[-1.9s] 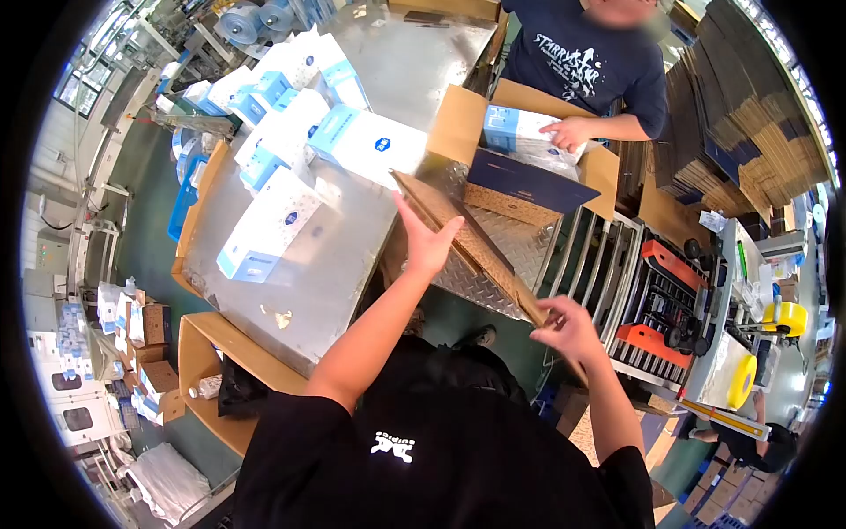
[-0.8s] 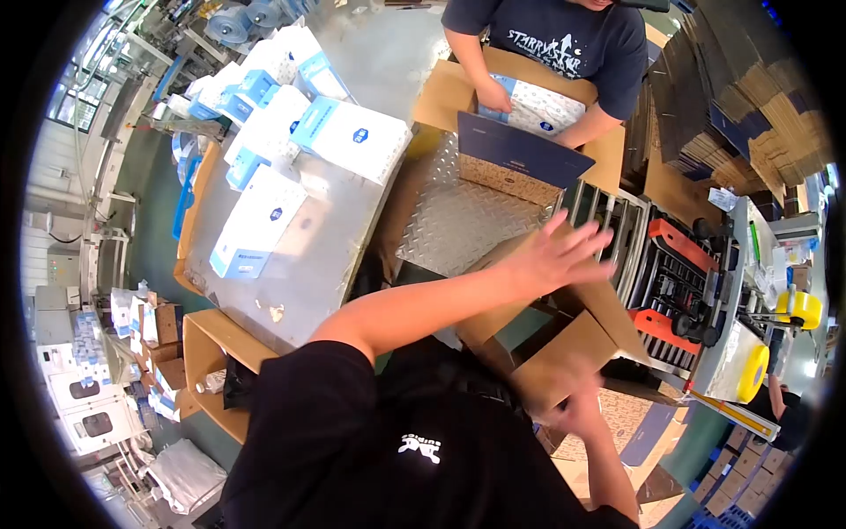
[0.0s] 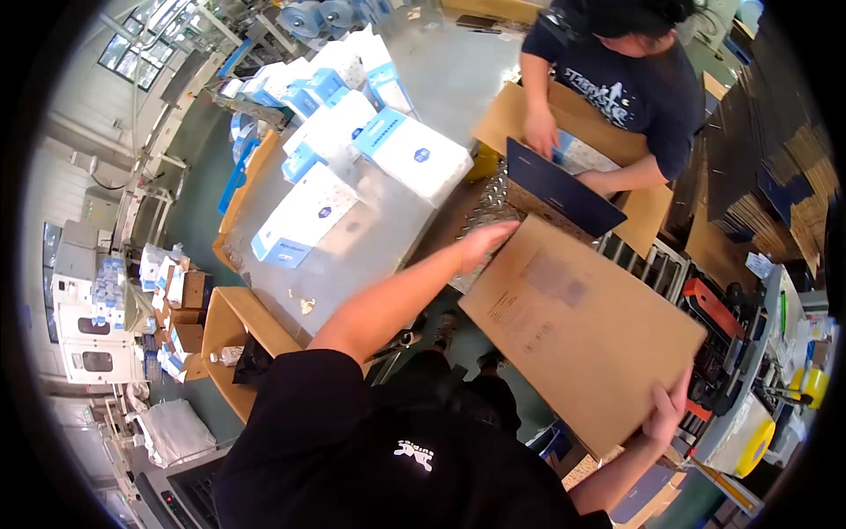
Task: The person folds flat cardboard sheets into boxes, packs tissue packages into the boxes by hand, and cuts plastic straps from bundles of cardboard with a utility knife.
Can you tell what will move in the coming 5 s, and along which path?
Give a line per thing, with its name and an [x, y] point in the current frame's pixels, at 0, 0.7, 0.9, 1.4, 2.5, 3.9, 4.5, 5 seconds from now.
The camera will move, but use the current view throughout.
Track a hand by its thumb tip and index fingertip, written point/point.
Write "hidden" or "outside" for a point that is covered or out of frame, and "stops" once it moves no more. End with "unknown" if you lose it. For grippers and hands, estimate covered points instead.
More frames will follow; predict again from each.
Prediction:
cardboard box with navy flaps: [582, 331] [558, 329] [523, 259] [457, 199] [457, 199] [457, 199] [514, 260] [498, 274]
blue and white tissue package: [303, 216] [303, 216] [303, 216] [323, 191] [562, 165] [495, 310] stops
blue and white tissue package: [325, 138] [325, 138] [325, 138] [325, 138] [427, 144] [505, 280] stops
blue and white tissue package: hidden hidden hidden [300, 117] [300, 117] [384, 119] [514, 211] [504, 255]
left hand: [514, 229]/[518, 225] [509, 289]/[505, 285] [451, 225]/[456, 226] [320, 216]/[312, 181] [396, 168]/[412, 156] [379, 171]/[380, 145] [446, 295]/[456, 295] [421, 308]/[426, 304]
right hand: [648, 383]/[677, 341] [610, 355]/[615, 348] [581, 304]/[582, 297] [450, 206]/[453, 171] [597, 246]/[628, 209] [398, 160]/[435, 133] [543, 256]/[561, 234] [523, 278]/[530, 248]

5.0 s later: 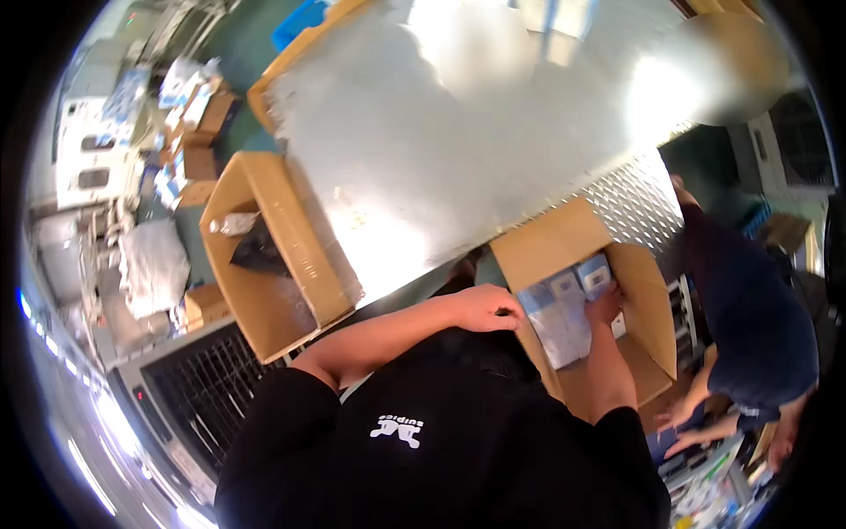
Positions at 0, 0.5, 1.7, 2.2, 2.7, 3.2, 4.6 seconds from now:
bunch of three tissue packages: hidden hidden [469, 58] [469, 58] [469, 58] [406, 95] [452, 85]
left hand: [509, 323]/[513, 315] [306, 265]/[308, 270] [324, 251]/[319, 256] [279, 287]/[278, 294] [513, 233]/[533, 188] [413, 127]/[372, 84] [386, 69]/[403, 77]
right hand: [591, 299]/[615, 278] [600, 285]/[604, 272] [592, 322]/[594, 316] [593, 311]/[595, 303] [624, 288]/[624, 279] [458, 71]/[478, 52] [497, 64]/[503, 69]

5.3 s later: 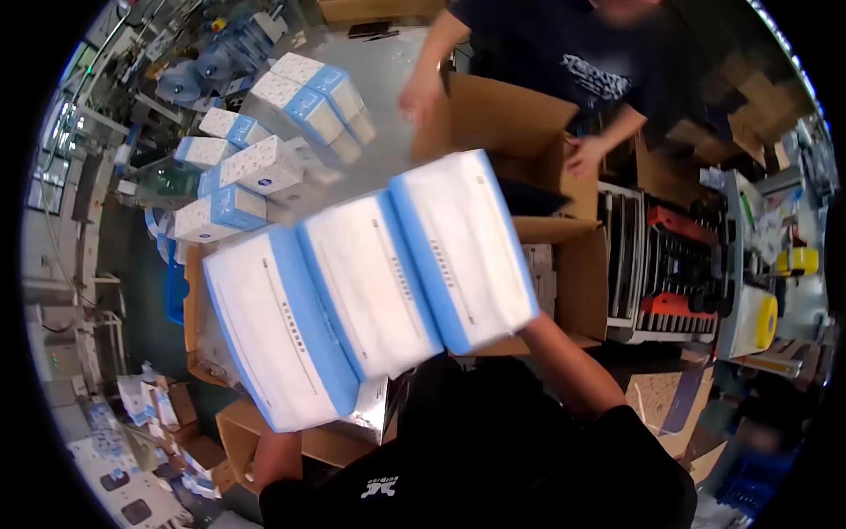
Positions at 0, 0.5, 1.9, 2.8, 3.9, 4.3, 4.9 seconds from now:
cardboard box with navy flaps: [555, 284] hidden [528, 292] [563, 304] [549, 280] [588, 249] [678, 247]
bunch of three tissue packages: [370, 284] [564, 301] [519, 292] [563, 300] hidden hidden hidden
left hand: [327, 321]/[297, 278] [522, 347]/[559, 274] [483, 313]/[484, 277] [523, 340]/[531, 314] [521, 291]/[523, 262] [547, 270]/[539, 243] [660, 246]/[661, 228]
right hand: [466, 325]/[447, 261] [573, 386]/[576, 379] [590, 322]/[601, 290] [559, 363]/[558, 328] [610, 276]/[609, 276] [630, 225]/[634, 225] [685, 236]/[699, 233]

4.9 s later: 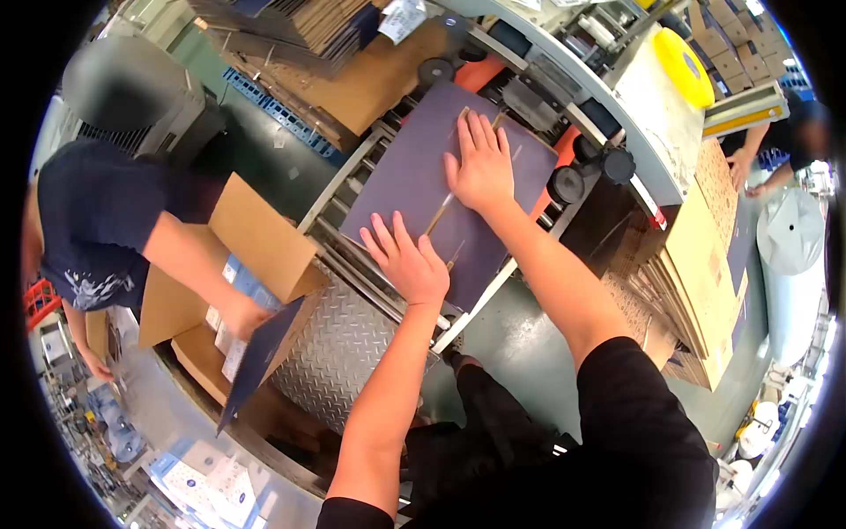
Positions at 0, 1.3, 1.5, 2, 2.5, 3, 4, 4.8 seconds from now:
cardboard box with navy flaps: hidden [726, 258] [724, 257] [726, 284] [748, 460] outside outside [420, 468]
left hand: [419, 240]/[395, 216] [403, 424]/[398, 408] [413, 414]/[408, 396] [398, 439]/[392, 425] [484, 495]/[461, 483] outside [298, 527]/outside [413, 486]/[376, 462]
right hand: [448, 156]/[465, 119] [666, 264]/[674, 225] [662, 257]/[668, 224] [681, 330]/[682, 311] unknown

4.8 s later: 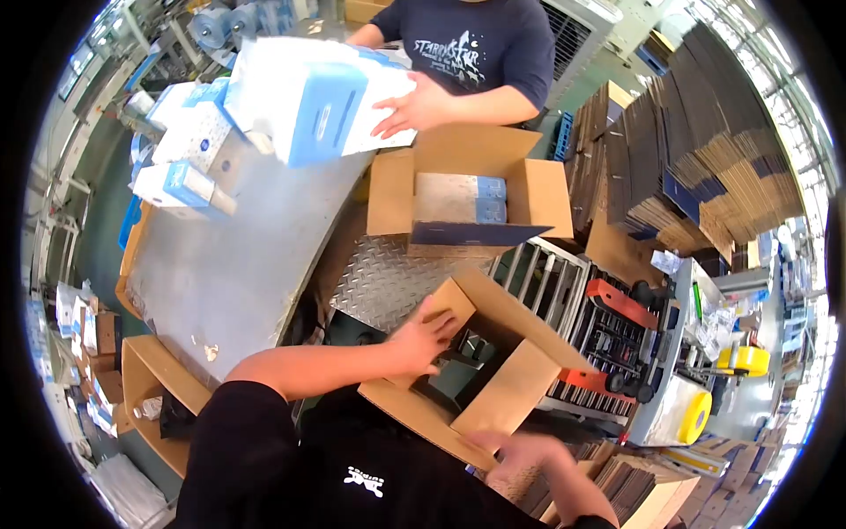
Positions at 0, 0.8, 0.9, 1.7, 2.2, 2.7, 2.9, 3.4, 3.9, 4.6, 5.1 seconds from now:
cardboard box with navy flaps: [476, 370] [421, 301] [423, 303] [477, 340] [456, 328] [392, 257] [360, 232] [304, 210] [304, 210] [409, 281] [408, 289]
blue and white tissue package: hidden hidden hidden hidden [260, 130] [260, 130] [269, 130] [275, 135] [512, 251] [396, 308] [388, 303]
blue and white tissue package: hidden hidden hidden hidden [213, 159] [213, 159] [213, 159] [228, 136] [324, 179] [407, 279] [407, 284]
blue and white tissue package: hidden hidden hidden hidden hidden hidden hidden [257, 105] [257, 105] [257, 105] [283, 116]
left hand: [440, 373]/[460, 336] [385, 255]/[389, 236] [377, 255]/[388, 236] [444, 330]/[459, 290] [373, 296]/[371, 283] [255, 167]/[252, 133] [257, 147]/[257, 121] [246, 128]/[248, 97] [272, 98]/[300, 107] [363, 294]/[382, 285] [287, 102]/[299, 76]
right hand: [486, 458]/[473, 423] [500, 368]/[494, 365] [512, 369]/[511, 364] [452, 358]/[465, 337] [512, 372]/[512, 366] [439, 314]/[465, 298] [425, 244]/[445, 215] [300, 131]/[286, 107] [490, 270]/[514, 243] [422, 303]/[428, 280] [390, 282]/[397, 269]

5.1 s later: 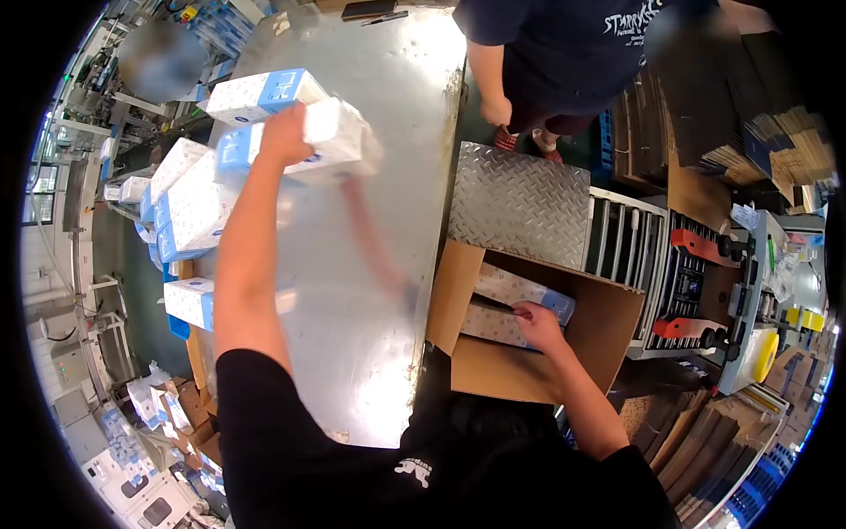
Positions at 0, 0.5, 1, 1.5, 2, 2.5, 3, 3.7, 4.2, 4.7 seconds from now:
cardboard box with navy flaps: [535, 324] [535, 324] [536, 320] [507, 321] stops
blue and white tissue package: [291, 139] [430, 333] [527, 268] [545, 256] [552, 265] hidden hidden hidden hidden hidden
clear plastic bag: hidden hidden hidden hidden hidden [380, 489] [322, 504] [329, 428] [341, 304] [300, 291]
left hand: [303, 149]/[301, 107] [409, 324]/[446, 328] [501, 388]/[493, 384] [330, 472]/[322, 471] [373, 475]/[373, 474] [382, 464]/[377, 462] [319, 498]/[305, 494] [330, 441]/[302, 441] [303, 279]/[294, 268] [221, 307]/[210, 302]
right hand: [516, 322]/[516, 302] [497, 398]/[528, 343] [544, 295]/[556, 266] [504, 280]/[496, 263] [520, 291]/[516, 277] [501, 307]/[500, 299] [377, 398]/[365, 398] [331, 400]/[332, 398] [372, 281]/[370, 274] [295, 254]/[291, 241]

